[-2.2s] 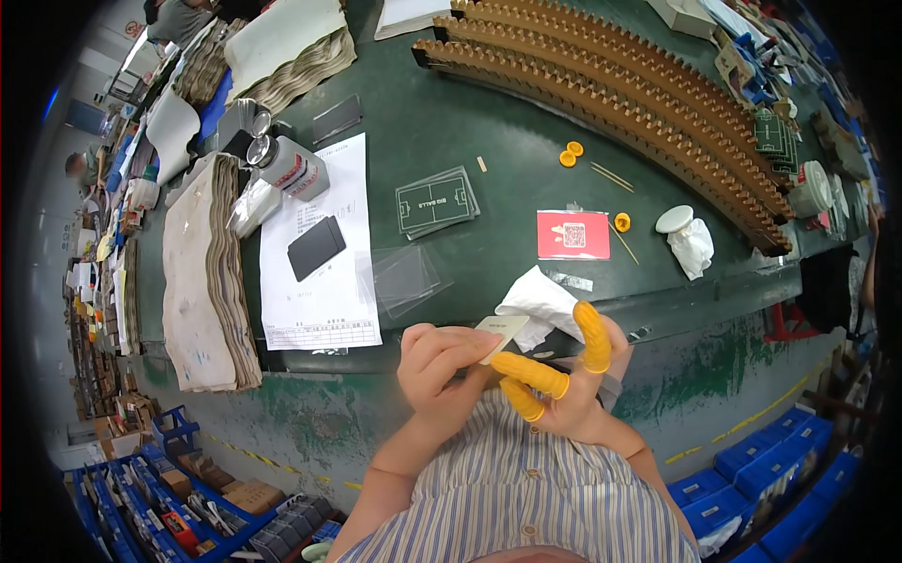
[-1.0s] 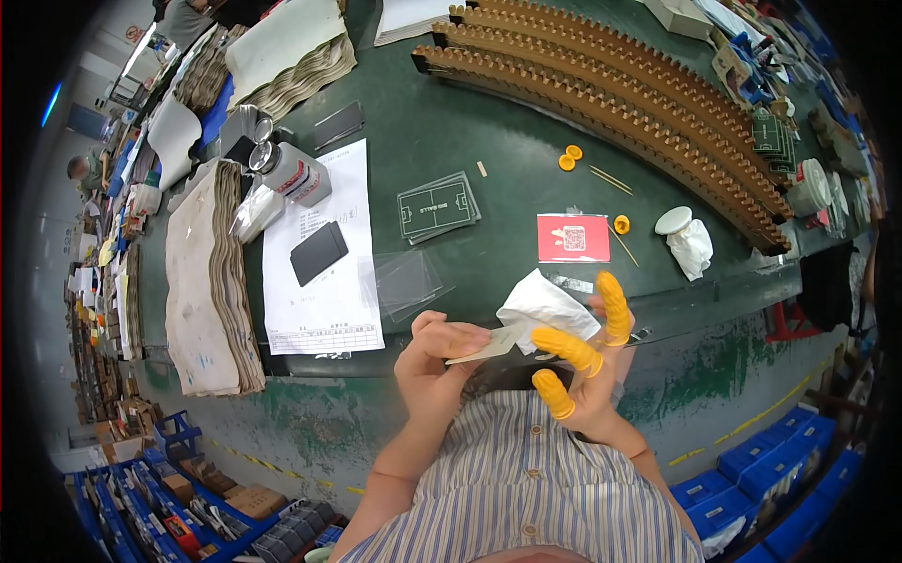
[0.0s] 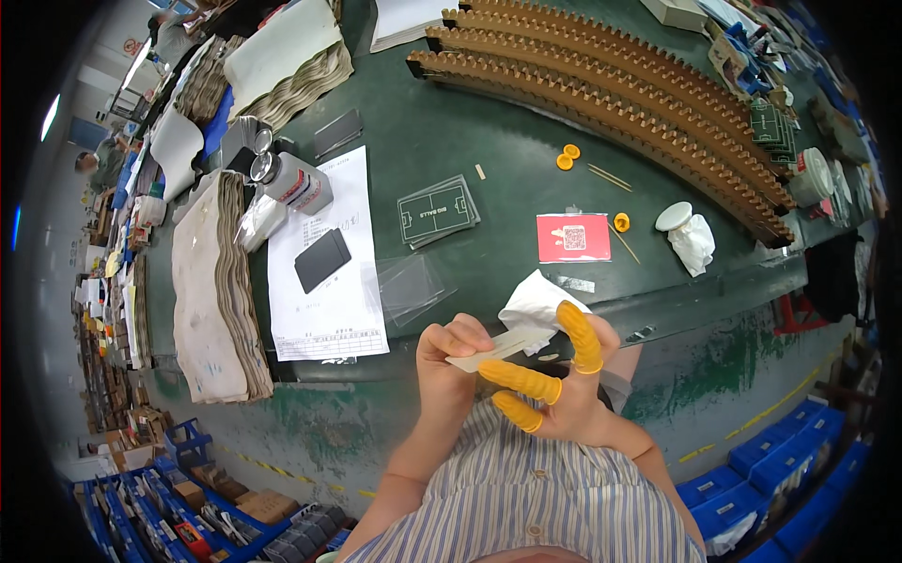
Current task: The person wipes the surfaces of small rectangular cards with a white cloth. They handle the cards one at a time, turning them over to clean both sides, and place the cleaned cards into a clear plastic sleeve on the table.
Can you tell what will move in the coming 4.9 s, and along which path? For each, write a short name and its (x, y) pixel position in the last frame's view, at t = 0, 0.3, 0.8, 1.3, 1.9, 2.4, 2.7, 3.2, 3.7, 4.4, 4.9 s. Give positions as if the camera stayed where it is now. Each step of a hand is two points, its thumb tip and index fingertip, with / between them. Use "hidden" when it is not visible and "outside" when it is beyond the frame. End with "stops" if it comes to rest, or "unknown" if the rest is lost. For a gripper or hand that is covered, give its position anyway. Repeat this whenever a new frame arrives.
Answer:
green and cream card with soccer field print: (496, 349) (482, 346) (453, 317) (420, 283) (485, 273) (490, 293) (485, 297) (491, 310) (476, 317) stops
left hand: (485, 356)/(460, 356) (466, 350)/(445, 351) (425, 323)/(410, 323) (388, 294)/(377, 290) (475, 276)/(453, 272) (490, 283)/(457, 235) (488, 289)/(454, 233) (494, 306)/(468, 252) (479, 336)/(477, 347) (486, 357)/(489, 360) (488, 353)/(493, 352)
right hand: (496, 395)/(493, 364) (511, 381)/(507, 352) (544, 344)/(569, 298) (522, 327)/(567, 256) (549, 315)/(626, 239) (562, 324)/(583, 289) (546, 332)/(566, 291) (543, 329)/(573, 266) (538, 327)/(550, 279) (536, 391)/(547, 341) (552, 383)/(619, 302)

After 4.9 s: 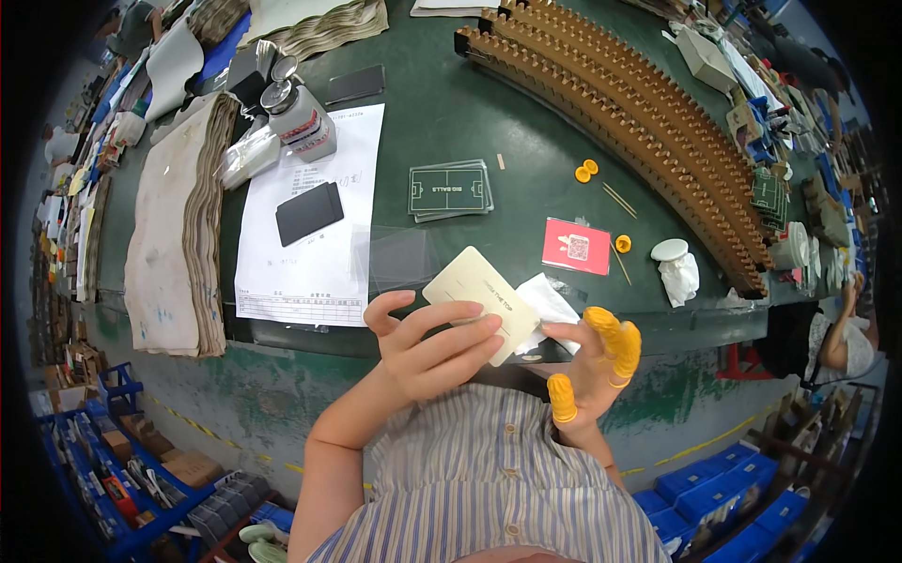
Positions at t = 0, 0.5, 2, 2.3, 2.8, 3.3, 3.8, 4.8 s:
green and cream card with soccer field print: (482, 305) (483, 306) (466, 332) (447, 323) (431, 309) (404, 310) (413, 315) (448, 326)
white wiping cloth: (547, 307) (547, 307) (547, 307) (528, 311) (523, 319) (495, 260) (464, 305) (521, 308)
left hand: (487, 344)/(495, 344) (483, 342)/(493, 341) (464, 342)/(456, 326) (443, 330)/(433, 316) (430, 317)/(421, 304) (401, 314)/(397, 302) (409, 317)/(407, 300) (444, 330)/(438, 314)
right hand: (544, 383)/(624, 316) (615, 351)/(600, 281) (539, 327)/(560, 290) (535, 320)/(540, 298) (543, 303)/(555, 298) (499, 259)/(496, 224) (492, 314)/(460, 298) (529, 319)/(506, 310)

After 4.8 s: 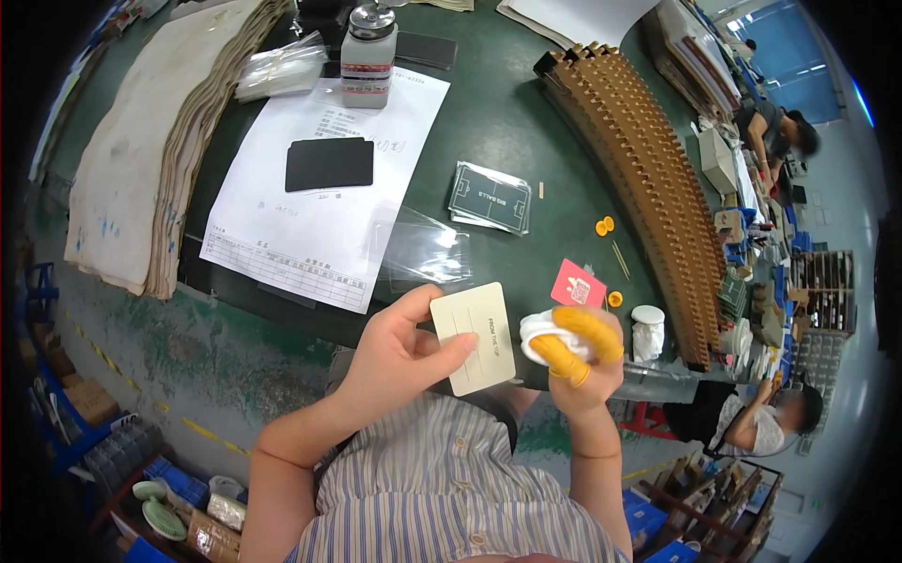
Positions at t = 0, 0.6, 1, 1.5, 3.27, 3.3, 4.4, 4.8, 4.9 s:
green and cream card with soccer field print: (474, 339) (473, 341) (474, 336) (471, 319) (468, 307) (468, 307) (454, 297) stops
white wiping cloth: (547, 338) (524, 328) (559, 294) (562, 333) (537, 354) (536, 354) (560, 370) (535, 336) (526, 330)
left hand: (470, 343)/(463, 325) (474, 350)/(465, 336) (471, 341)/(460, 329) (468, 325)/(459, 309) (463, 311)/(449, 303) (462, 311)/(448, 303) (446, 297)/(436, 289) (451, 300)/(438, 290) (453, 303)/(441, 293)
right hand: (537, 347)/(533, 337) (523, 345)/(517, 322) (549, 307)/(551, 281) (548, 342)/(554, 312) (520, 361)/(529, 348) (520, 361)/(527, 349) (600, 347)/(578, 344) (529, 349)/(527, 335) (526, 351)/(521, 334)

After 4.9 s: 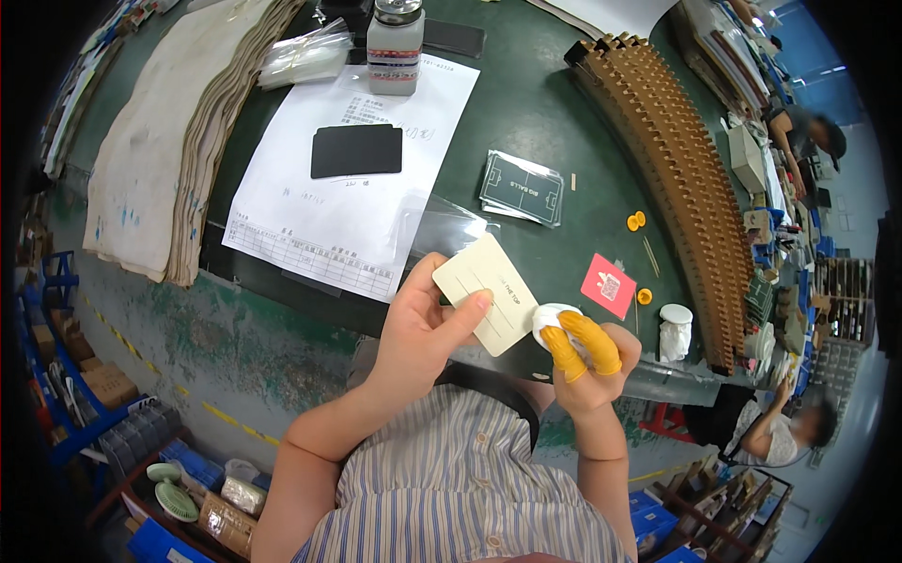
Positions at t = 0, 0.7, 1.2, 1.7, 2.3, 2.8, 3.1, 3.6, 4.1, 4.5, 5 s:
green and cream card with soccer field print: (486, 293) (448, 272) (368, 284) (399, 280) (518, 321) (521, 325) (522, 330) (520, 328) (508, 305) stops
white wiping cloth: (555, 325) (583, 199) (424, 13) (485, 53) (590, 361) (602, 365) (578, 359) (576, 368) (572, 371) (553, 358) (587, 378)
left hand: (483, 295)/(470, 285) (440, 274)/(426, 263) (360, 284)/(361, 264) (389, 281)/(387, 256) (516, 320)/(501, 305) (520, 326)/(505, 313) (521, 331)/(505, 320) (517, 330)/(500, 319) (507, 302)/(492, 292) stops
right hand: (554, 347)/(551, 329) (594, 209)/(588, 172) (460, 20)/(418, 3) (517, 90)/(474, 41) (570, 376)/(594, 366) (576, 382)/(596, 379) (559, 382)/(575, 372) (562, 387)/(572, 384) (569, 380)/(566, 375) (549, 371)/(544, 363) (568, 379)/(593, 366)

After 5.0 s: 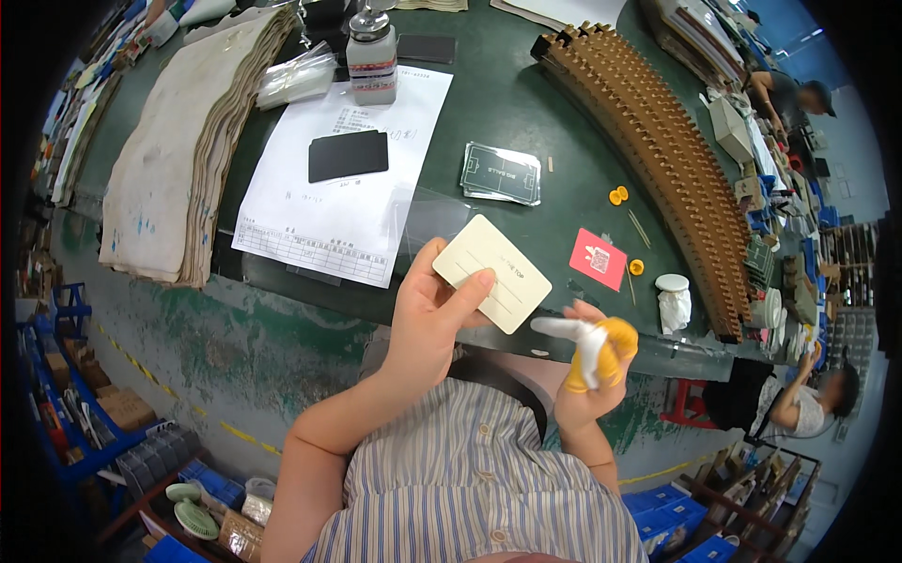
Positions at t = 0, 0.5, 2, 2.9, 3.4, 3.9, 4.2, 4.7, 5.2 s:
green and cream card with soccer field print: (492, 273) (511, 293) (527, 326) (517, 352) (524, 356) (513, 342) (517, 339) (499, 333) (468, 329)
white wiping cloth: (582, 343) (592, 318) (619, 352) (587, 340) (560, 323) (579, 331) (602, 333) (587, 315) (548, 271)
left hand: (490, 273)/(475, 266) (507, 293)/(496, 268) (504, 315)/(497, 274) (535, 357)/(526, 301) (541, 361)/(528, 310) (529, 347)/(518, 293) (531, 339)/(519, 290) (520, 329)/(511, 285) (485, 327)/(477, 284)
right hand: (564, 348)/(585, 330) (601, 336)/(605, 290) (572, 367)/(633, 324) (568, 345)/(577, 337) (559, 349)/(555, 325) (565, 350)/(571, 332) (576, 342)/(592, 321) (589, 315)/(577, 287) (574, 245)/(555, 234)

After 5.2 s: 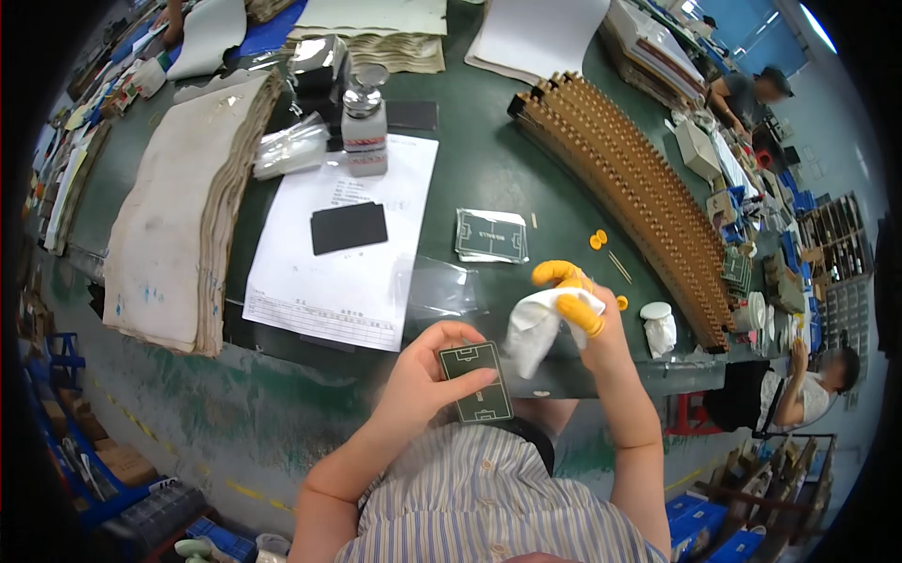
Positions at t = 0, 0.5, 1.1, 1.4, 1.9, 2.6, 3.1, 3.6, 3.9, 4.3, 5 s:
green and cream card with soccer field print: (475, 381) (401, 365) (403, 360) (426, 369) (486, 377) (495, 371) (484, 345) (481, 322) (491, 332) (498, 359) (498, 344)
white wiping cloth: (540, 322) (407, 99) (390, 103) (474, 263) (517, 344) (534, 348) (538, 374) (552, 380) (544, 367) (567, 356) (559, 373)
left hand: (490, 378)/(479, 341) (413, 355)/(397, 325) (416, 349)/(396, 310) (442, 357)/(421, 311) (503, 367)/(485, 318) (511, 364)/(493, 315) (497, 333)/(476, 294) (490, 312)/(466, 282) (503, 327)/(485, 298) (507, 356)/(503, 324) (502, 340)/(490, 305)
right hand: (561, 297)/(543, 288) (427, 101)/(402, 85) (415, 99)/(379, 91) (497, 271)/(463, 248) (531, 362)/(517, 340) (538, 363)/(532, 346) (546, 391)/(539, 374) (548, 379)/(534, 364) (541, 373)/(536, 350) (559, 362)/(558, 340) (555, 384)/(550, 365)

